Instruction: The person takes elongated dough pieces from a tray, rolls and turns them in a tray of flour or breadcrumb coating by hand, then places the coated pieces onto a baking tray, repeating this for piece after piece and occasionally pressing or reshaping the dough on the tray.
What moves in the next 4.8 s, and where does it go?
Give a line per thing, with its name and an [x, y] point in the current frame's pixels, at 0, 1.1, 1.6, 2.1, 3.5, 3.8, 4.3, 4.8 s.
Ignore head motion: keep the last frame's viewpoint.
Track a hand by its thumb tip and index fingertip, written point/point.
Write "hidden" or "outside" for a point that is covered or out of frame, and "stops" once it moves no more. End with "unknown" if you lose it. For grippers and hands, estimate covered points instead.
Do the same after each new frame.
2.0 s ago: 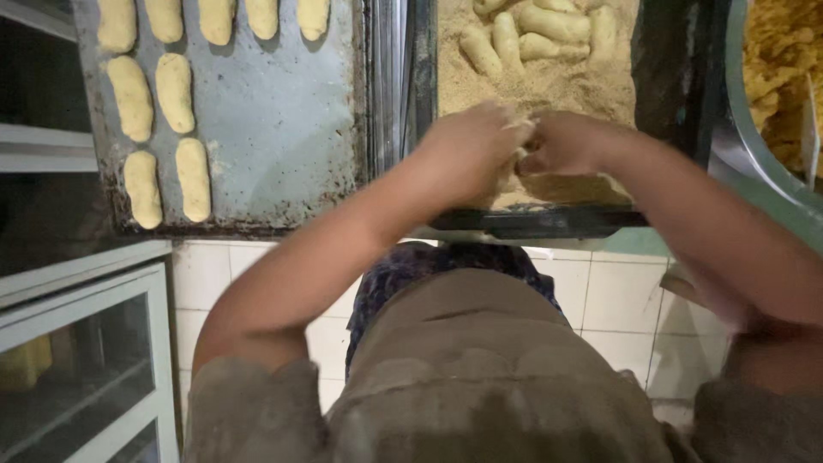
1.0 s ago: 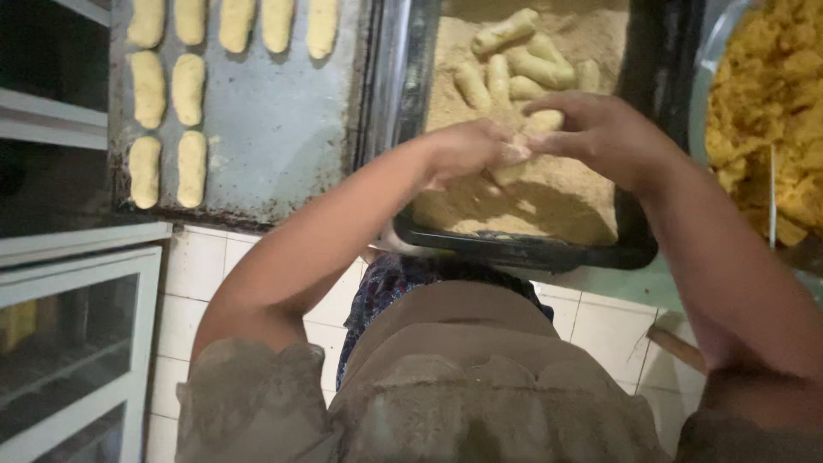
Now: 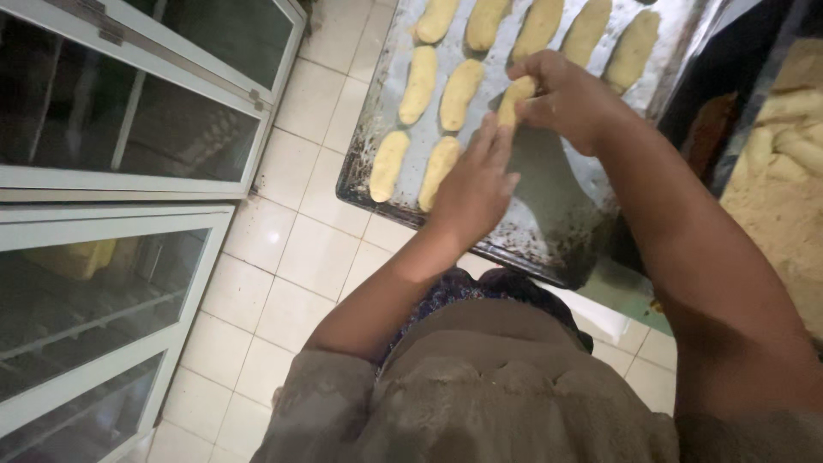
elongated dough piece: hidden hidden [648, 183] [698, 225] [805, 233] [675, 214] [486, 186] [480, 194]
left hand: [512, 178]/[503, 125] [510, 201]/[511, 152] [692, 240]/[731, 195] [662, 237]/[667, 221] [783, 241]/[777, 233] [727, 256]/[743, 206] [473, 226]/[470, 193] [478, 234]/[483, 218]
right hand: [517, 111]/[513, 76] [699, 85]/[700, 85] [656, 203]/[660, 184] [711, 245]/[702, 223] outside [816, 199]/outside [484, 184]/[478, 142] [488, 183]/[485, 161]

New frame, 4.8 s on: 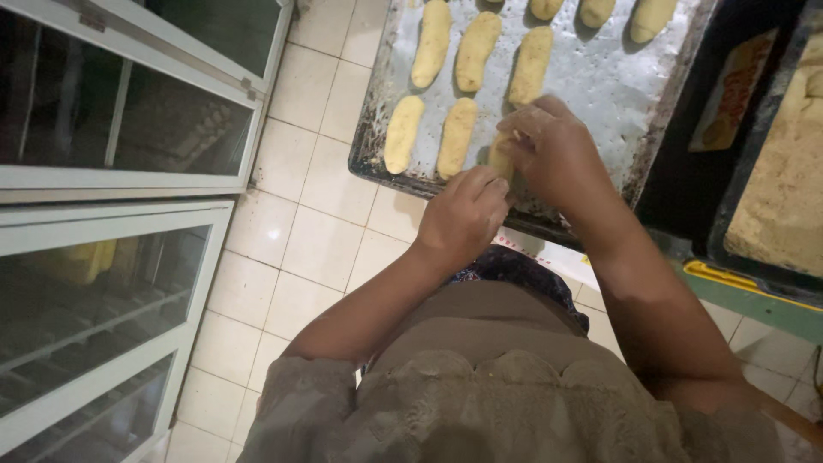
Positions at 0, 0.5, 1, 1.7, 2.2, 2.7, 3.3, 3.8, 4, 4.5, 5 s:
elongated dough piece: hidden hidden hidden hidden [765, 199] [759, 212] outside outside outside [572, 77] [574, 69]
left hand: [500, 204]/[504, 186] [498, 204]/[499, 182] [501, 223]/[495, 194] [725, 232]/[750, 201] [685, 221]/[709, 195] [693, 214]/[700, 205] [787, 173]/[771, 162] [781, 203]/[821, 131] [774, 193]/[801, 138] [551, 134]/[550, 81] [555, 128]/[566, 101]
right hand: [507, 148]/[504, 125] [511, 182]/[503, 144] [507, 190]/[495, 150] [739, 217]/[739, 211] [731, 215]/[718, 189] [747, 230]/[723, 203] outside outside outside [575, 60]/[568, 31] [553, 75]/[556, 38]

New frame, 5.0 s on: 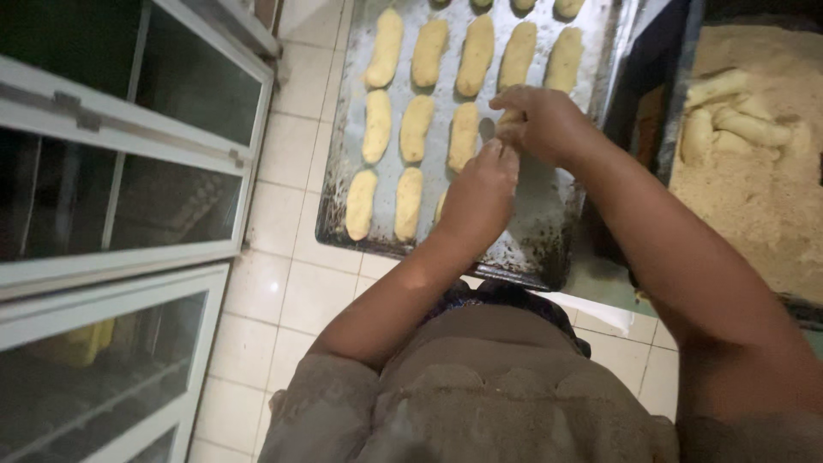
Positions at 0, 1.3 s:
left hand: [504, 178]/[510, 155] [548, 193]/[540, 154]
right hand: [498, 132]/[496, 101] [652, 112]/[677, 98]

